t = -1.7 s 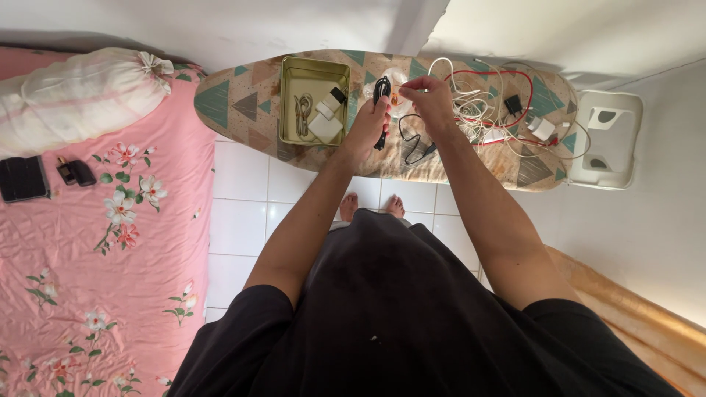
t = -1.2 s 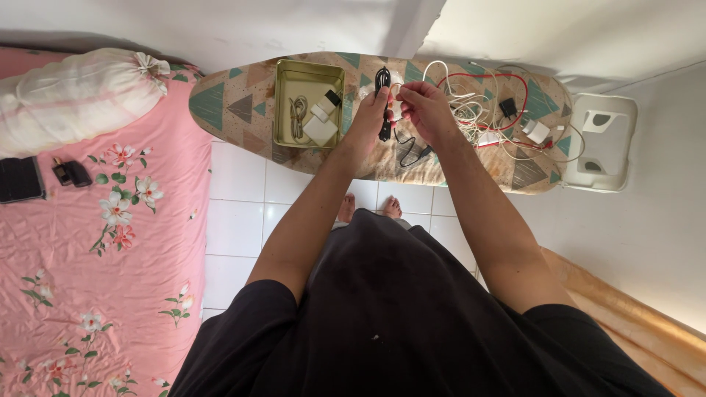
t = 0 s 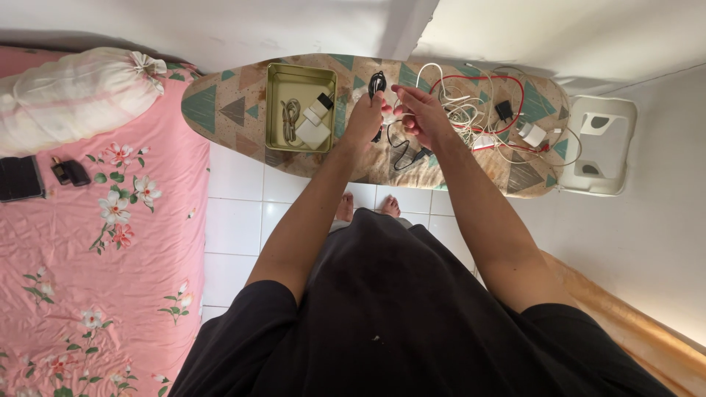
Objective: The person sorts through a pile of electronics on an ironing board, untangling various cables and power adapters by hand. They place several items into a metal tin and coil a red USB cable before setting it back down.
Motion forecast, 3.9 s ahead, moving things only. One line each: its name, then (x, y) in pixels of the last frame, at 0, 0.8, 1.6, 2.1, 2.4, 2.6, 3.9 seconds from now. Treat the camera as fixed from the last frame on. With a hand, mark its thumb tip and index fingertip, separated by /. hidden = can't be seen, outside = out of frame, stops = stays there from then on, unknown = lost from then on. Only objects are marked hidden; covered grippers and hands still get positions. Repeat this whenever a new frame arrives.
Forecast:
black charger with bundled cable: (377, 93) (379, 94) (379, 90) (376, 96) (395, 100) (399, 111) (328, 91)
left hand: (379, 92)/(386, 104) (379, 101)/(381, 111) (377, 93)/(383, 102) (369, 84)/(380, 89) (387, 105)/(388, 109) (392, 113)/(393, 105) (322, 85)/(320, 78)
right hand: (401, 92)/(392, 90) (386, 100)/(391, 95) (399, 98)/(398, 102) (423, 94)/(417, 79) (409, 90)/(399, 81) (397, 101)/(393, 96) (341, 107)/(340, 95)

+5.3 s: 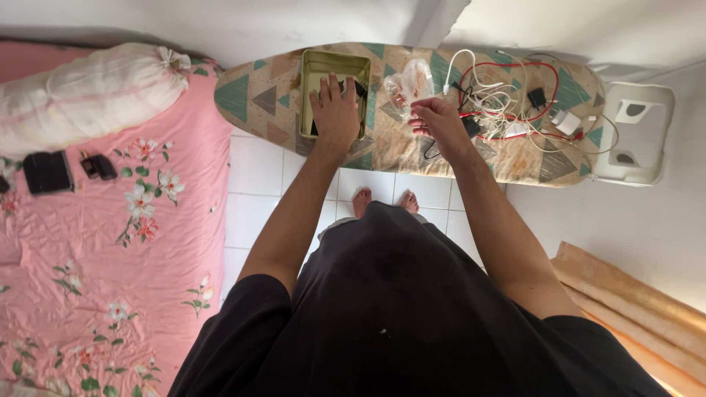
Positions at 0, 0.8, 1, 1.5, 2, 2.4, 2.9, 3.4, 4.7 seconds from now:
black charger with bundled cable: (351, 90) (360, 118) stops
black power adapter with cord: (468, 127) (468, 127) (468, 127) (572, 138) (601, 138) (650, 135) outside outside (686, 118)
clear plastic bag of rubber bands: (408, 86) (422, 81) (464, 84) (568, 105) stops
tangled white cable: (488, 101) (488, 101) (488, 101) (488, 101) (488, 101) (488, 101) (488, 101) (488, 101) (504, 97)
left hand: (354, 105)/(347, 76) (418, 123)/(417, 105) (443, 121)/(444, 105) (492, 125)/(496, 116) (549, 136)/(541, 122) (543, 113)/(543, 87) (543, 86)/(532, 87) (632, 39)/(636, 48) (547, 105)/(542, 93)
right hand: (417, 107)/(412, 107) (525, 124)/(525, 118) (510, 144)/(507, 123) (533, 147)/(533, 138) (566, 131)/(563, 126) (608, 117)/(595, 110) outside (660, 108)/(659, 100) (640, 64)/(622, 64)

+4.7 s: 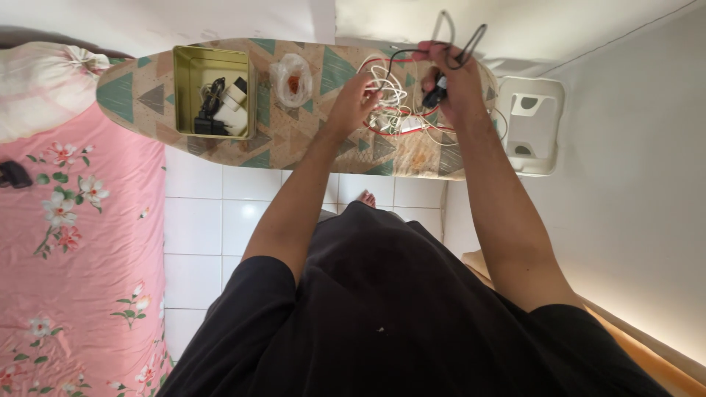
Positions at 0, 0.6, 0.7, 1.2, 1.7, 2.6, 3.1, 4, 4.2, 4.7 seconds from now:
black power adapter with cord: (435, 94) (459, 115) (431, 89) (433, 113) (464, 111) (449, 100) (458, 57) (456, 35) (436, 42) (388, 60)
tangled white cable: (386, 90) (380, 83) (380, 81) (380, 84) (373, 96) (381, 101) (364, 101) stops
left hand: (384, 93)/(380, 81) (369, 78)/(371, 75) (375, 82)/(375, 74) (384, 92)/(386, 82) (365, 80)/(362, 80) (373, 72)/(381, 66) (338, 85)/(345, 82) (416, 121)/(426, 102) (390, 92)/(391, 78) (390, 54)/(390, 47)
right hand: (438, 48)/(427, 48) (452, 78)/(451, 70) (424, 96)/(427, 84) (415, 77)/(411, 82) (483, 76)/(480, 87) (425, 77)/(423, 75) (458, 64)/(451, 57) (476, 42)/(474, 36) (467, 53)/(458, 47) (444, 57)/(434, 37)

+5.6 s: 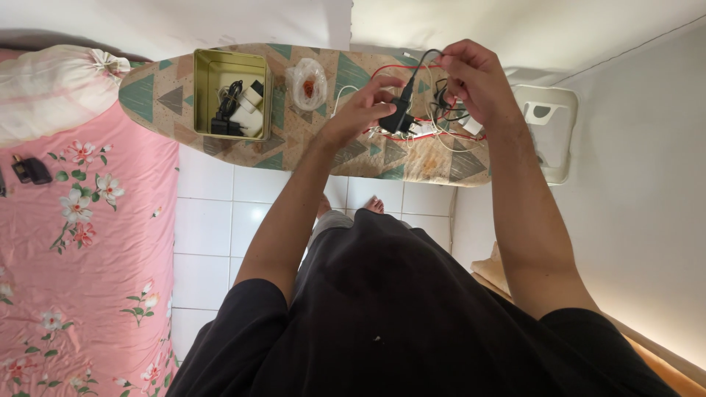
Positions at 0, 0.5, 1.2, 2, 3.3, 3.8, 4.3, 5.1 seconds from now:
black power adapter with cord: (396, 115) (395, 130) (402, 117) (406, 125) (392, 118) (391, 118) (409, 91) (388, 116)
left hand: (391, 108)/(398, 88) (409, 79)/(417, 102) (401, 54)/(423, 52) (419, 59)/(421, 86) (406, 51)/(397, 76) (406, 49)/(419, 65) (410, 61)/(420, 87) (403, 65)/(410, 52)
right hand: (446, 61)/(445, 63) (432, 70)/(426, 68) (414, 104)/(412, 102) (430, 68)/(425, 72) (425, 93)/(419, 94) (404, 100)/(404, 98) (426, 70)/(421, 67) (399, 107)/(395, 95)

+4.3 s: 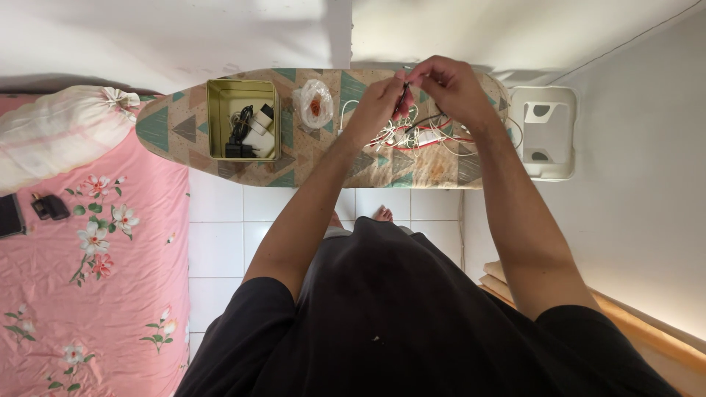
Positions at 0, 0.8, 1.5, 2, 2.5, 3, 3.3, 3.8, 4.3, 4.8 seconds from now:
black power adapter with cord: (402, 101) (384, 127) (405, 101) (376, 140) (370, 148) (376, 148) (381, 150) (378, 134) (351, 166) (339, 129)
left hand: (400, 73)/(412, 97) (394, 77)/(400, 64) (384, 74)/(406, 103) (371, 69)/(377, 107) (371, 78)/(376, 109) (375, 84)/(372, 109) (375, 86)/(369, 113) (368, 90)/(376, 100) (334, 89)/(357, 112) (320, 84)/(348, 110)
right hand: (416, 81)/(411, 78) (394, 117)/(389, 106) (392, 102)/(399, 92) (398, 105)/(386, 95) (382, 114)/(381, 107) (389, 117)/(387, 111) (389, 118)/(387, 109) (382, 119)/(382, 118) (353, 124)/(347, 113) (332, 124)/(326, 123)

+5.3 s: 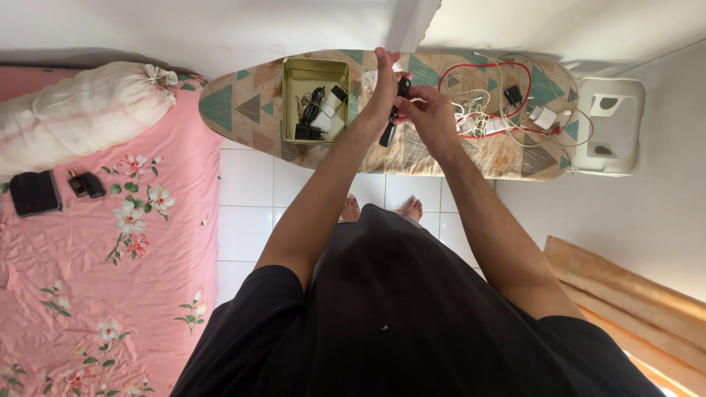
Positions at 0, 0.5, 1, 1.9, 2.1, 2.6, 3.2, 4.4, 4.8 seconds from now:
black power adapter with cord: (389, 128) (378, 129) (382, 81) (335, 78) (335, 77) (333, 77) (342, 116) (424, 118) (448, 108)
left hand: (373, 55)/(395, 55) (364, 61)/(369, 64) (374, 94)/(374, 86) (339, 80)/(335, 96) (339, 80)/(336, 97) (334, 83)/(335, 92) (345, 74)/(350, 90) (433, 112)/(426, 127) (442, 118)/(434, 122)
right hand: (398, 100)/(396, 95) (382, 98)/(384, 104) (377, 87)/(372, 84) (378, 80)/(370, 84) (371, 85)/(370, 90) (367, 85)/(368, 82) (372, 83)/(373, 84) (464, 95)/(458, 79) (449, 117)/(453, 97)

